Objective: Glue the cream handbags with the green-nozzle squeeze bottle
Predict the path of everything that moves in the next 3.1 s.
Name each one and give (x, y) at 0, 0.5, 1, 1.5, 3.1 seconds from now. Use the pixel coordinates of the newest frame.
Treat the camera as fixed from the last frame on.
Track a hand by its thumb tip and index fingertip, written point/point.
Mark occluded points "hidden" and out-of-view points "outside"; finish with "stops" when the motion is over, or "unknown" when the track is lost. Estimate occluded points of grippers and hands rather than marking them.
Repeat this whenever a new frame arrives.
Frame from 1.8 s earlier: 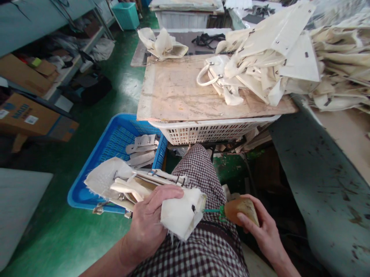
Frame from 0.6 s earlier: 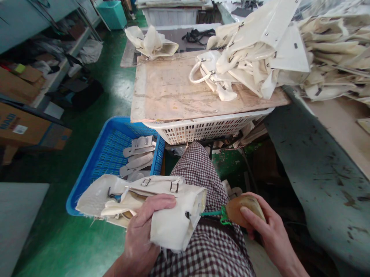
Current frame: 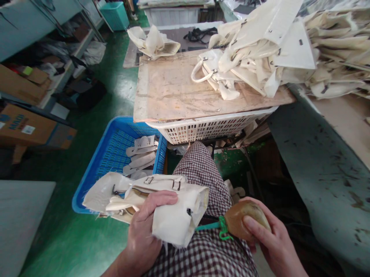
green-nozzle squeeze bottle: (244, 219) (243, 205) (243, 213) (241, 207) (285, 203)
cream handbag: (150, 203) (151, 201) (151, 201) (152, 200) (149, 145)
left hand: (173, 210)/(176, 204) (176, 211)/(179, 204) (176, 210)/(179, 204) (177, 211)/(180, 203) (108, 134)/(116, 121)
right hand: (245, 214)/(242, 203) (244, 203)/(245, 196) (245, 209)/(244, 200) (240, 206)/(245, 196) (301, 198)/(266, 185)

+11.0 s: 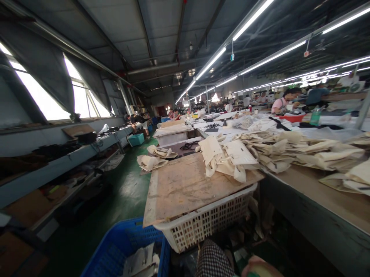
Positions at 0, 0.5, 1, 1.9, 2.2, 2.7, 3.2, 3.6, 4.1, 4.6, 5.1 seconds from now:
green-nozzle squeeze bottle: hidden hidden (252, 259) outside (275, 250) (261, 267) outside (281, 276) (263, 252) (253, 244) (260, 253)
cream handbag: hidden hidden hidden (211, 269) (205, 251) (192, 268) outside outside stops

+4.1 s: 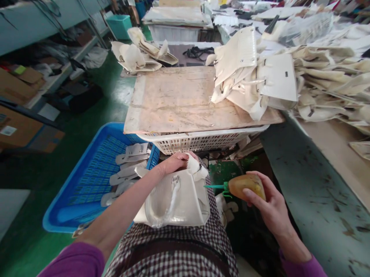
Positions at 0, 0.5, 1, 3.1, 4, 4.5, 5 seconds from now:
green-nozzle squeeze bottle: (245, 187) (236, 178) (240, 187) (243, 197) (252, 217) (241, 200) (241, 207)
cream handbag: (173, 196) (171, 193) (172, 194) (173, 194) (170, 207) stops
left hand: (190, 168)/(196, 166) (189, 166)/(195, 165) (190, 166)/(193, 167) (189, 167)/(192, 168) (188, 177)/(195, 178) (192, 179)/(197, 180) (192, 178)/(198, 181)
right hand: (245, 189)/(249, 175) (235, 180)/(241, 167) (238, 188)/(240, 174) (241, 199)/(242, 182) (253, 217)/(254, 201) (240, 203)/(248, 188) (239, 210)/(243, 193)

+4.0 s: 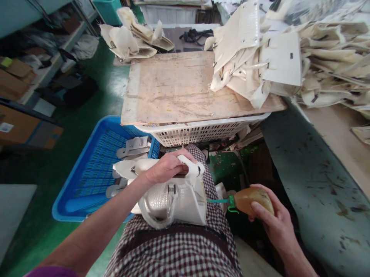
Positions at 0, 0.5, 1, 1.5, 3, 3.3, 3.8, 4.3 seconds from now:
green-nozzle squeeze bottle: (251, 202) (240, 186) (240, 192) (243, 191) (242, 198) (244, 201) (239, 207) (236, 209)
cream handbag: (171, 194) (171, 195) (170, 195) (170, 195) (168, 197) (167, 199) (159, 202) (153, 201)
left hand: (188, 166)/(194, 166) (191, 168)/(197, 169) (191, 167)/(198, 170) (190, 167)/(196, 168) (186, 170)/(194, 170) (184, 173)/(193, 172) (174, 189)/(188, 184) (178, 189)/(188, 187)
right hand: (252, 201)/(253, 187) (239, 189)/(247, 175) (238, 195)/(242, 180) (244, 194)/(249, 180) (242, 201)/(246, 186) (244, 204)/(247, 188) (239, 207)/(239, 193) (237, 211)/(238, 195)

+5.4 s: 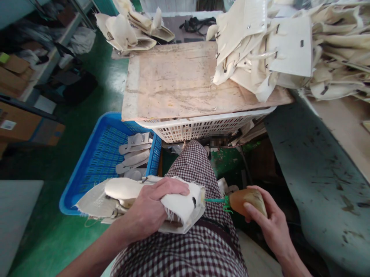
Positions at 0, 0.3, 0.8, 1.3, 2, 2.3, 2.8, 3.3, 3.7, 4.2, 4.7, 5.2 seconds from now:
green-nozzle squeeze bottle: (245, 202) (243, 204) (243, 201) (239, 200) (244, 204) (243, 202) (238, 194) (242, 199) (242, 209) (244, 215) (243, 210) (243, 205)
cream handbag: (149, 202) (148, 203) (148, 204) (148, 204) (144, 211) (144, 210) (147, 203) (149, 203) stops
left hand: (175, 204)/(188, 197) (174, 205)/(190, 197) (177, 203)/(189, 197) (174, 201)/(188, 194) (173, 209)/(187, 203) (171, 214)/(185, 207) (174, 208)/(192, 204) (172, 210)/(193, 206) (173, 211)/(193, 205) (172, 211)/(192, 205) (176, 207)/(193, 204) (174, 209)/(192, 204)
right hand: (245, 203)/(248, 190) (242, 204)/(246, 191) (242, 200)/(246, 188) (238, 200)/(245, 188) (244, 202)/(246, 193) (243, 199)/(244, 191) (235, 193)/(239, 182) (240, 193)/(242, 187) (242, 203)/(237, 197) (246, 210)/(240, 200) unknown

